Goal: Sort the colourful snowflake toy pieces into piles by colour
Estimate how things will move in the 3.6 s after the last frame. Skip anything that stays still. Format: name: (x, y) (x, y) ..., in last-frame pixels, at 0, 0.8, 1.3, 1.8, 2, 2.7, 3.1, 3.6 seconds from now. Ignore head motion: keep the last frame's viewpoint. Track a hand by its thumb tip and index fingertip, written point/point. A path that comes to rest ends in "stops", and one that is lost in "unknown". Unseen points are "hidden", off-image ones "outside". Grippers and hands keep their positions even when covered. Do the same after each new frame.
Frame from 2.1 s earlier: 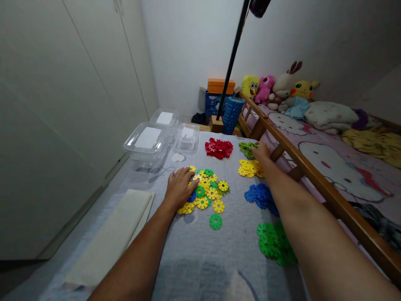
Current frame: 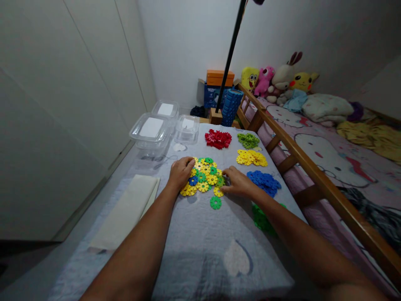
lime green snowflake piece: (221, 181) (230, 159) (233, 150) (252, 140) (251, 139) (250, 138) hidden hidden
yellow snowflake piece: (220, 174) (227, 165) (240, 160) hidden hidden hidden hidden hidden
left hand: (194, 161)/(196, 161) (195, 162)/(196, 162) (195, 163)/(195, 162) (195, 164)/(195, 162) (195, 164)/(195, 162) (195, 165)/(195, 161) (197, 167)/(197, 161) (200, 169)/(203, 164)
right hand: (221, 188)/(222, 178) (233, 166)/(232, 157) (234, 157)/(235, 150) (251, 139)/(255, 136) (251, 139)/(256, 136) (251, 141)/(251, 139) (212, 170)/(214, 160) (206, 175)/(204, 166)

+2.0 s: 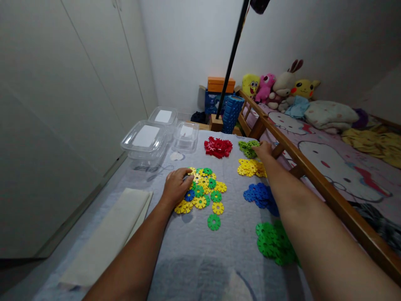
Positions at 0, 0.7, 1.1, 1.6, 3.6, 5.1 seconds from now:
left hand: (192, 176)/(193, 173) (192, 177)/(192, 172) (195, 179)/(195, 172) (198, 181)/(201, 175) (195, 183)/(196, 176) (194, 183)/(197, 177)
right hand: (253, 147)/(258, 144) (253, 151)/(253, 147) (211, 182)/(213, 171) (204, 188)/(202, 178) (256, 165)/(255, 166) (226, 194)/(224, 193)

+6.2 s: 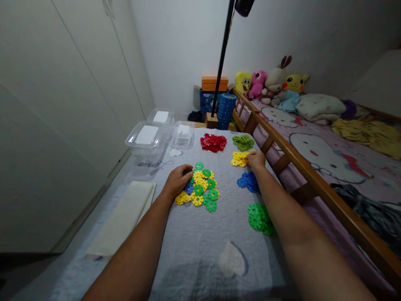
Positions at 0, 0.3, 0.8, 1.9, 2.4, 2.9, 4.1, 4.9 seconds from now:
green snowflake piece: (213, 195) (213, 195) (213, 194) (264, 200) (258, 207) hidden hidden hidden
green snowflake piece: (211, 206) (211, 206) (211, 206) (211, 206) (211, 206) (211, 206) (229, 193) (283, 212)
left hand: (192, 174)/(194, 170) (192, 174)/(194, 171) (187, 171)/(188, 166) (194, 174)/(190, 164) (195, 173)/(191, 166) (193, 172)/(191, 166) (211, 198)/(205, 177) (197, 189)/(194, 178)
right hand: (248, 158)/(247, 157) (248, 159)/(247, 158) (215, 186)/(211, 178) (267, 198)/(265, 196) (258, 206)/(255, 204) (219, 201)/(217, 192) (232, 193)/(228, 191) (286, 208)/(282, 207)

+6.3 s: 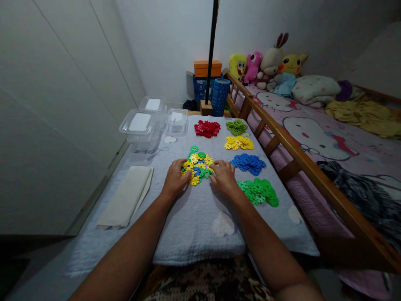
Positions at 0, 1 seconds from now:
green snowflake piece: (207, 173) (246, 181)
left hand: (190, 171)/(189, 162) (197, 180)/(193, 163)
right hand: (210, 176)/(208, 168) (249, 179)/(246, 180)

